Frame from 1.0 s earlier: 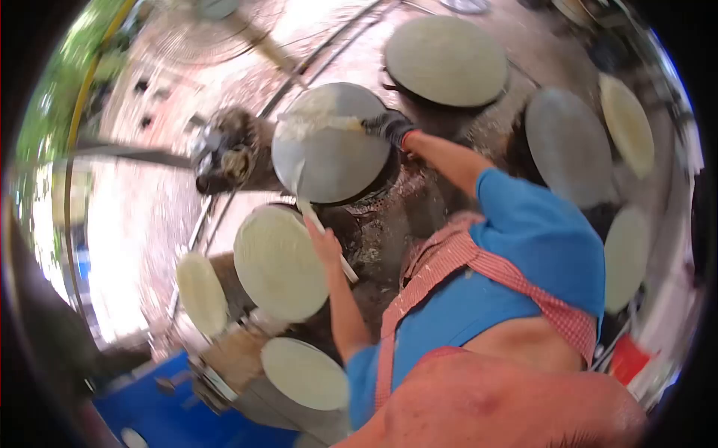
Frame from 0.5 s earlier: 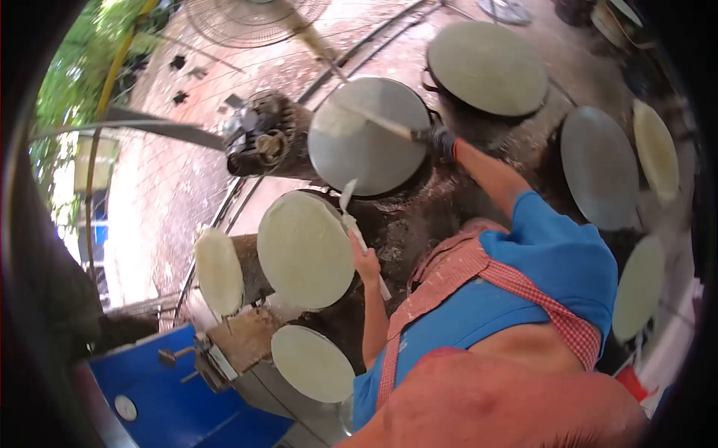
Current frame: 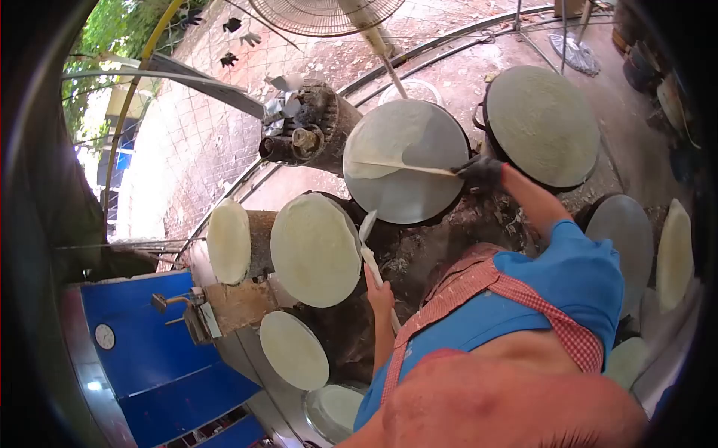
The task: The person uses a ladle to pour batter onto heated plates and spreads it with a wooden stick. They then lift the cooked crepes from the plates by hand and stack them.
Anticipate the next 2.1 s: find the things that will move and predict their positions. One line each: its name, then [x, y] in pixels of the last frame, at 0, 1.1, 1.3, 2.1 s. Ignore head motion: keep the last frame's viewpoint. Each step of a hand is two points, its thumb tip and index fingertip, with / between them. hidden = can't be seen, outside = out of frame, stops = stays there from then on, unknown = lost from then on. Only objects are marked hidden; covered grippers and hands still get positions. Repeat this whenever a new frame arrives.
metal ladle with white handle: [368, 256] [389, 311] [393, 317] [375, 350]
wooden spreading stick: [406, 167] [395, 180] [423, 165] [407, 235]
left hand: [387, 285]/[368, 266] [412, 323]/[392, 317] [415, 328]/[394, 323] [389, 368]/[376, 352]
right hand: [458, 171]/[455, 165] [452, 137]/[447, 137] [465, 132]/[457, 133] [460, 264]/[458, 256]

